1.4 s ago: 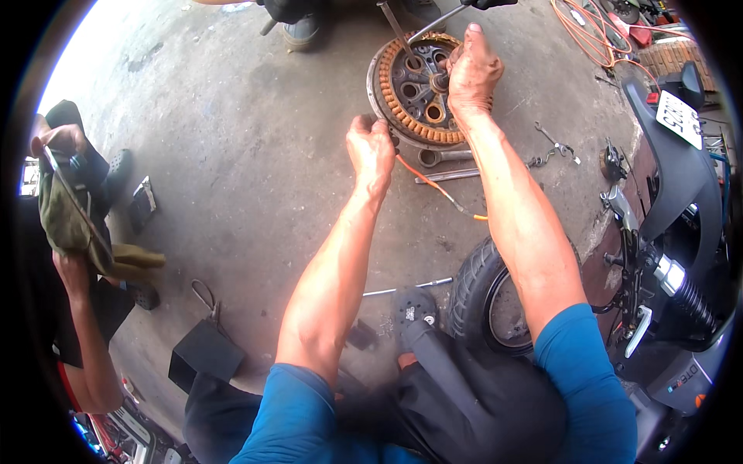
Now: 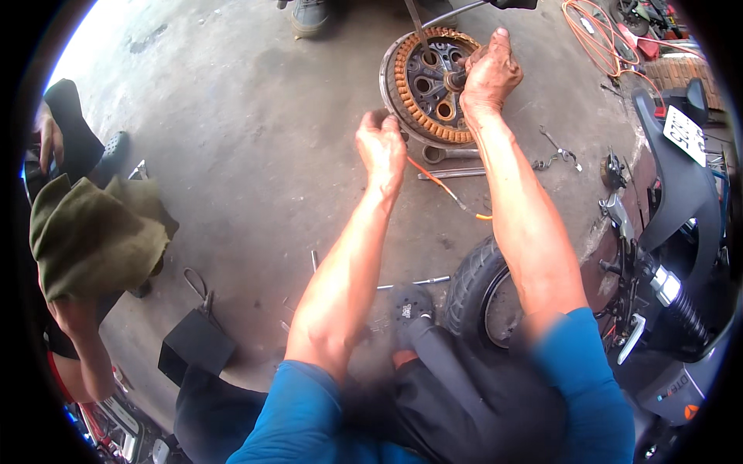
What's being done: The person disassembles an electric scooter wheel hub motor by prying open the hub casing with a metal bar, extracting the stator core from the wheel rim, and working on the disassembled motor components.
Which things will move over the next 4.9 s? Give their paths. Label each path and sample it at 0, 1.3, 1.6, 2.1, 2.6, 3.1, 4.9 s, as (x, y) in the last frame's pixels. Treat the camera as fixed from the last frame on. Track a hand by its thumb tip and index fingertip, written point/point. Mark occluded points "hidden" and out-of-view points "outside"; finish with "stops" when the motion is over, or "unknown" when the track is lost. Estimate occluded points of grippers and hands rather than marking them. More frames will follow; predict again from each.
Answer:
rusty motor stator with axle and orange cable: (443, 85) (455, 91) (447, 89) (445, 87) (444, 88) (456, 94) (439, 80)
round metal hub motor cover: (390, 99) (407, 105) (394, 95) (393, 97) (395, 99) (411, 108) (388, 93)
left hand: (394, 115)/(395, 113) (412, 126)/(405, 116) (393, 108)/(391, 105) (397, 114)/(395, 115) (403, 119)/(400, 118) (405, 122)/(397, 116) (394, 109)/(392, 108)
right hand: (506, 33)/(483, 57) (531, 55)/(508, 70) (517, 44)/(497, 66) (515, 41)/(485, 59) (514, 38)/(487, 59) (541, 68)/(516, 81) (502, 25)/(488, 49)

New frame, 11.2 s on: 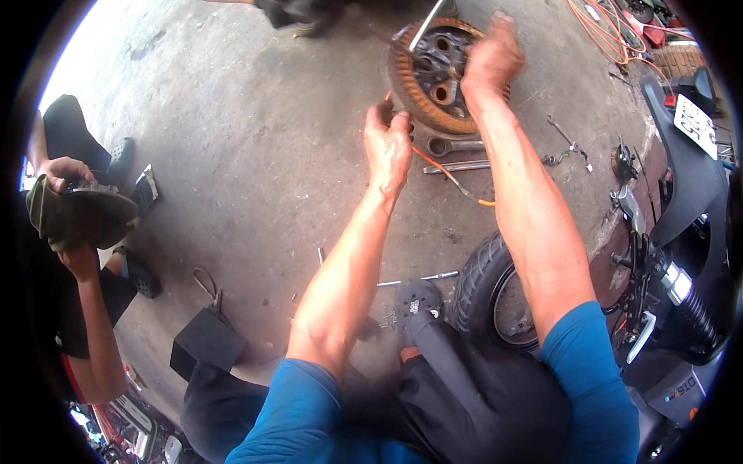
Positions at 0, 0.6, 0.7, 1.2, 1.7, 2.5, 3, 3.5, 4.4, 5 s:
rusty motor stator with axle and orange cable: (447, 72) (459, 76) (458, 76) (449, 74) (451, 75) (448, 73) (465, 79) (458, 75) (445, 72) (442, 68)
round metal hub motor cover: (395, 88) (404, 86) (400, 86) (392, 86) (397, 86) (392, 84) (411, 86) (403, 86) (393, 87) (388, 81)
left hand: (404, 111)/(397, 105) (418, 106)/(415, 101) (414, 106)/(411, 102) (403, 97)/(400, 92) (403, 98)/(399, 96) (406, 113)/(404, 108) (417, 103)/(414, 95) (411, 102)/(408, 101) (403, 99)/(400, 98) (401, 99)/(399, 97)
right hand: (519, 24)/(501, 46) (534, 37)/(512, 55) (528, 33)/(506, 54) (500, 22)/(498, 56) (506, 22)/(499, 47) (496, 15)/(489, 44) (534, 44)/(519, 62) (525, 29)/(509, 47) (502, 5)/(480, 28) (493, 5)/(478, 30)

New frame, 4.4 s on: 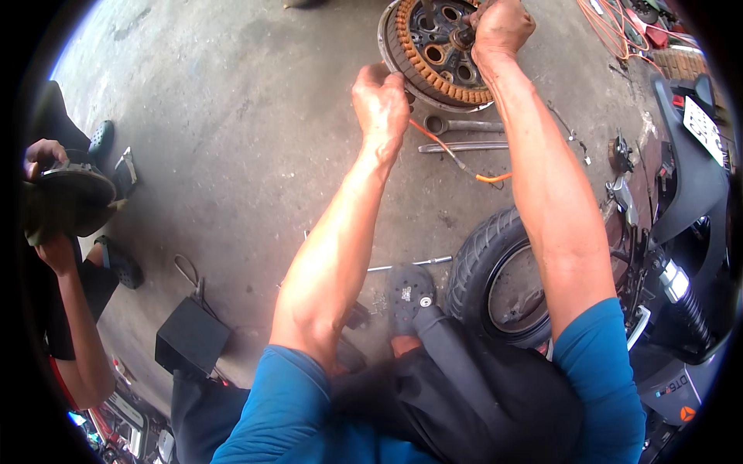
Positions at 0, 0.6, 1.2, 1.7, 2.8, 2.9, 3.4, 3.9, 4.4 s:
rusty motor stator with axle and orange cable: (445, 46) (441, 43) (451, 49) (431, 39) stops
round metal hub motor cover: (388, 60) (382, 53) (394, 56) (371, 53) stops
left hand: (398, 73)/(394, 72) (396, 73)/(394, 71) (401, 76)/(394, 72) (373, 65)/(374, 67) (386, 75)/(384, 74) stops
right hand: outside/(486, 5) outside/(481, 7) outside/(491, 11) outside outside outside outside outside outside

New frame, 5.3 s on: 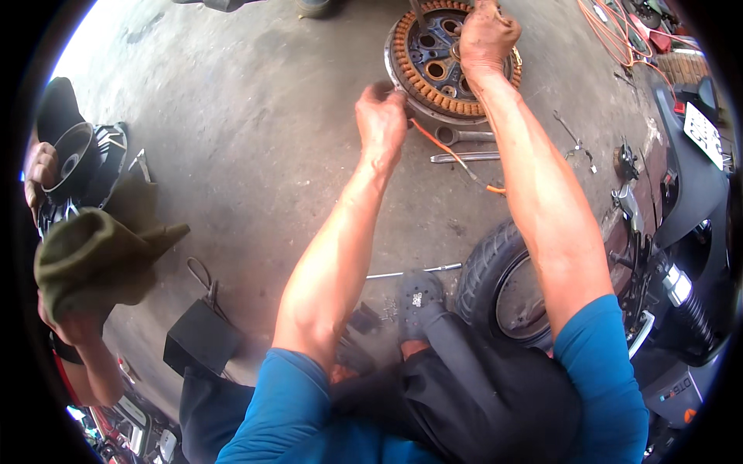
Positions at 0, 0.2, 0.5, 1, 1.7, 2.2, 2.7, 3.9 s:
rusty motor stator with axle and orange cable: (447, 56) (457, 57) (454, 57) (454, 58) (456, 62) (466, 62) (471, 64) (479, 70)
round metal hub motor cover: (392, 72) (401, 73) (399, 75) (399, 74) (404, 77) (416, 81) (427, 87) (425, 89)
left hand: (402, 91)/(398, 85) (412, 92)/(412, 89) (409, 92)/(406, 88) (408, 89)/(405, 84) (412, 88)/(407, 81) (426, 93)/(417, 85) (422, 85)/(418, 82) (425, 103)/(410, 97)
right hand: outside/(471, 13) outside/(488, 14) outside/(483, 14) (500, 1)/(489, 5) outside/(493, 18) outside/(508, 19) outside/(520, 15) (546, 12)/(524, 30)

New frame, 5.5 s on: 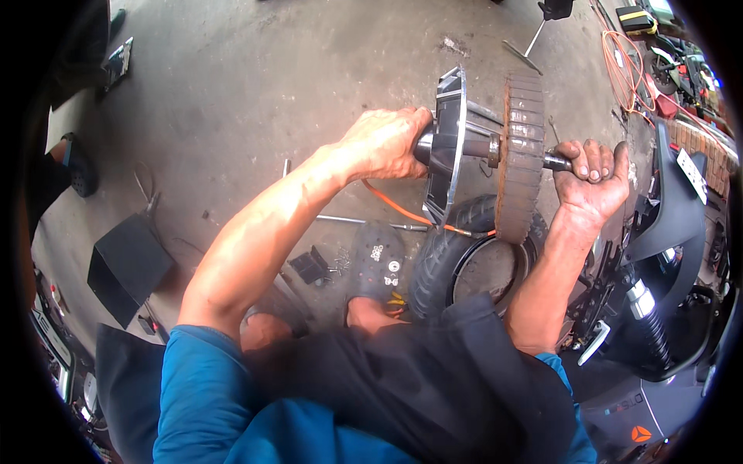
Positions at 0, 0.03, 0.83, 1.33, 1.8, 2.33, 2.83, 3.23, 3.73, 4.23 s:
rusty motor stator with axle and orange cable: (521, 157) (523, 157) (546, 143) (573, 128) (490, 97) (477, 64) (472, 53) (482, 75) (491, 75) (492, 68)
round metal hub motor cover: (447, 146) (448, 145) (355, 119) (260, 132) (237, 97) (230, 129) (260, 108) (265, 109) (316, 80) (302, 88)
left hand: (416, 168)/(420, 130) (416, 168)/(418, 130) (341, 148)/(365, 133) (246, 164)/(268, 142) (236, 116)/(251, 114) (238, 143)/(239, 128) (264, 133)/(262, 119) (270, 140)/(268, 124) (324, 118)/(319, 102) (373, 146)/(361, 129)
right hand: (622, 145)/(608, 175) (624, 145)/(610, 177) (643, 157)/(628, 183) (652, 165)/(640, 179) (598, 118)/(579, 127) (579, 64)/(557, 83) (567, 42)/(550, 53) (561, 92)/(550, 93) (569, 83)/(549, 81) (436, 144)/(449, 138)

